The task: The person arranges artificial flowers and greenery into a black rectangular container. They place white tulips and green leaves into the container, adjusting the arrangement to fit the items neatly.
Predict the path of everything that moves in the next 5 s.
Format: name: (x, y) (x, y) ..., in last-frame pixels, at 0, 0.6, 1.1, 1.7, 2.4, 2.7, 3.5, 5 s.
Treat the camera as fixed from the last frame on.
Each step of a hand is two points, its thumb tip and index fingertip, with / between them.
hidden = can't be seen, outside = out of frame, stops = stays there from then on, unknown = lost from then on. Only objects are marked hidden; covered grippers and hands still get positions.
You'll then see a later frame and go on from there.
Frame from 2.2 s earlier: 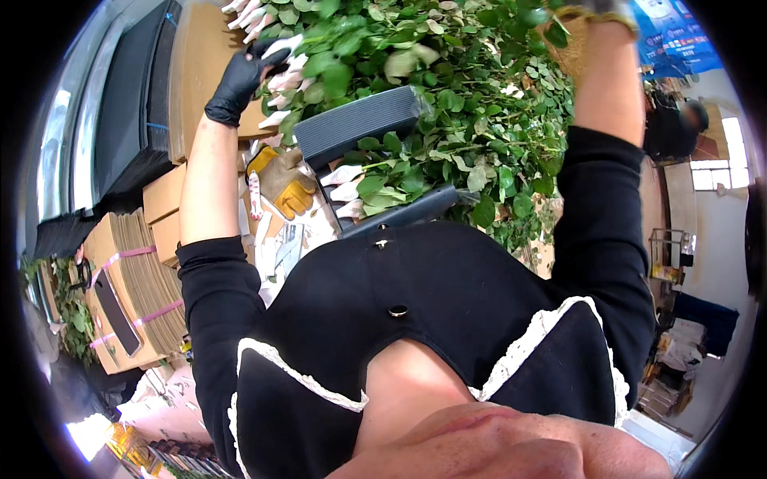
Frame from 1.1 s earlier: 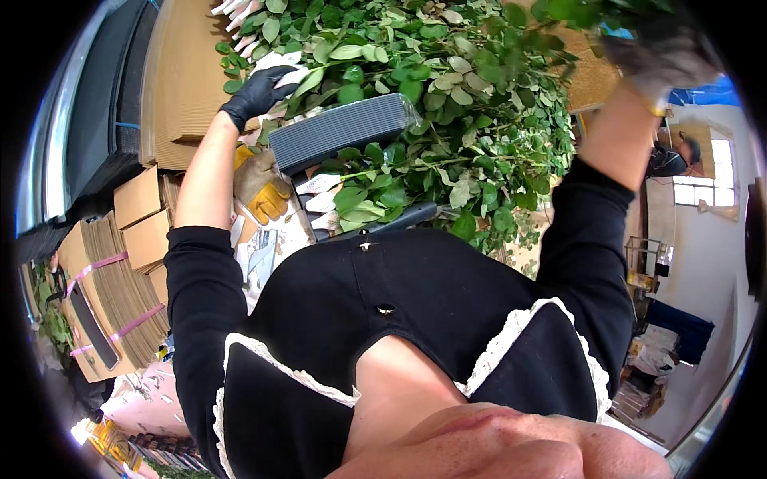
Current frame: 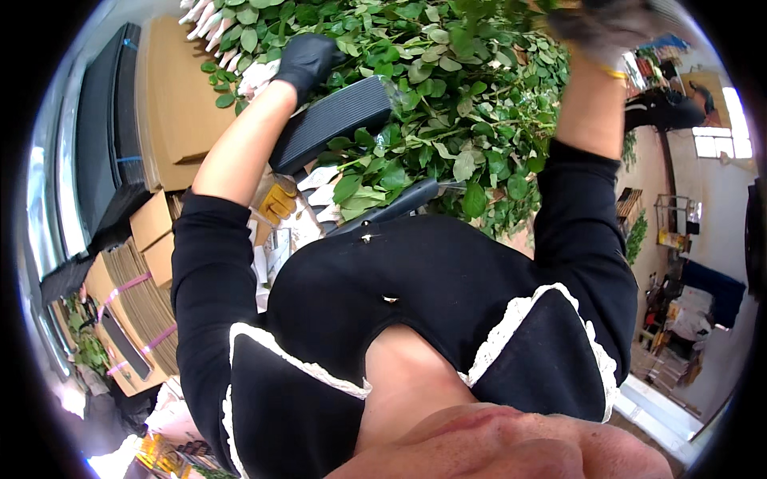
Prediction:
bunch of pink roses with leafy stems: (539, 18) (432, 22) (457, 51) (486, 90) (397, 166) (394, 169) (393, 176) (392, 177)
white foam bud sleeve: (294, 114) (268, 88) (318, 87) (373, 92) (359, 188) (356, 194) (332, 212) hidden
white foam bud sleeve: (327, 130) (302, 114) (353, 124) (410, 140) (386, 195) (384, 201) (381, 201) (373, 202)
left hand: (339, 57)/(338, 43) (365, 86)/(368, 78) (366, 85)/(369, 75) (303, 196)/(300, 182) (327, 194)/(323, 177) (273, 230)/(256, 211) (292, 229)/(291, 225) (337, 217)/(340, 188)
right hand: outside (348, 64)/(326, 44) (577, 3)/outside (456, 100)/(448, 81) (386, 186)/(382, 177) (388, 191)/(381, 181) (386, 189)/(378, 181) (382, 190)/(371, 181)

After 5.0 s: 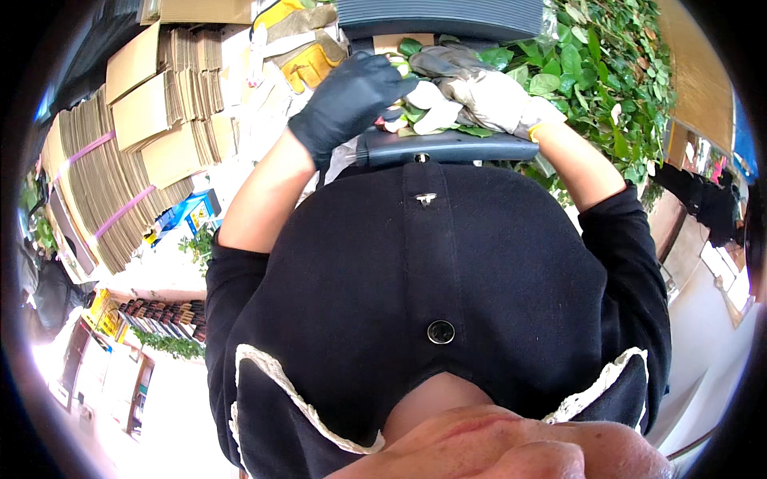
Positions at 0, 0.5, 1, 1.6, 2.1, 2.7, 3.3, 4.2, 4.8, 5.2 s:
bunch of pink roses with leafy stems: (479, 105) (490, 105) (496, 104) (470, 92) (470, 86) (464, 84) (470, 67) (454, 67) (480, 65) (480, 65)
black corrugated wrapping sheet: (441, 84) (441, 84) (441, 84) (441, 84) (441, 84) (441, 84) (441, 84) (441, 84) (441, 84) (451, 132)
white foam bud sleeve: (436, 117) (443, 101) hidden hidden hidden hidden hidden hidden hidden hidden
left hand: (387, 116)/(409, 83) (404, 124)/(435, 99) (398, 108)/(407, 66) (403, 103)/(408, 65) (406, 85)/(408, 50) (406, 88)/(406, 58) (336, 100)/(342, 72) (400, 125)/(416, 97) (322, 134)/(325, 117) (324, 153)/(329, 139)
right hand: (454, 110)/(445, 94) (450, 98)/(443, 84) (471, 89)/(459, 72) (442, 59)/(422, 43) (452, 51)/(439, 31) (439, 57)/(422, 37) (479, 111)/(462, 86) (427, 81)/(433, 74) (546, 188)/(544, 179) (493, 243)/(484, 208)

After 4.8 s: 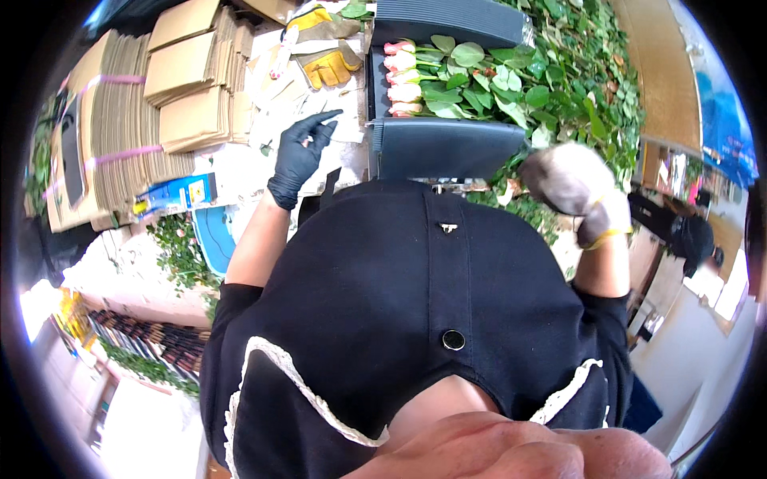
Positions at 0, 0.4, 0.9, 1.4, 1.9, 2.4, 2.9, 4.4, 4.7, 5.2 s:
black corrugated wrapping sheet: (446, 120) (453, 117) (460, 94) (453, 81) (453, 71) (437, 79) (432, 87) (449, 57) stops
small brown cardboard rectangle: (180, 66) (180, 66) (180, 66) (180, 66) (174, 65) (490, 108) (427, 87) (428, 77) stops
left hand: (335, 124)/(338, 110) (331, 147)/(338, 135) (373, 132)/(409, 102) (403, 53)/(399, 40) (406, 62)/(405, 60) (387, 49)/(381, 50) (359, 64)/(355, 64) (394, 122)/(403, 115) (400, 113)/(407, 107) (393, 118)/(401, 111)
right hand: (536, 174)/(533, 169) (500, 190)/(491, 153) (518, 196)/(512, 191) (430, 99)/(410, 65) (192, 39)/(191, 29) (498, 97)/(492, 106) (432, 80)/(448, 82) outside (518, 11)/(516, 11) outside

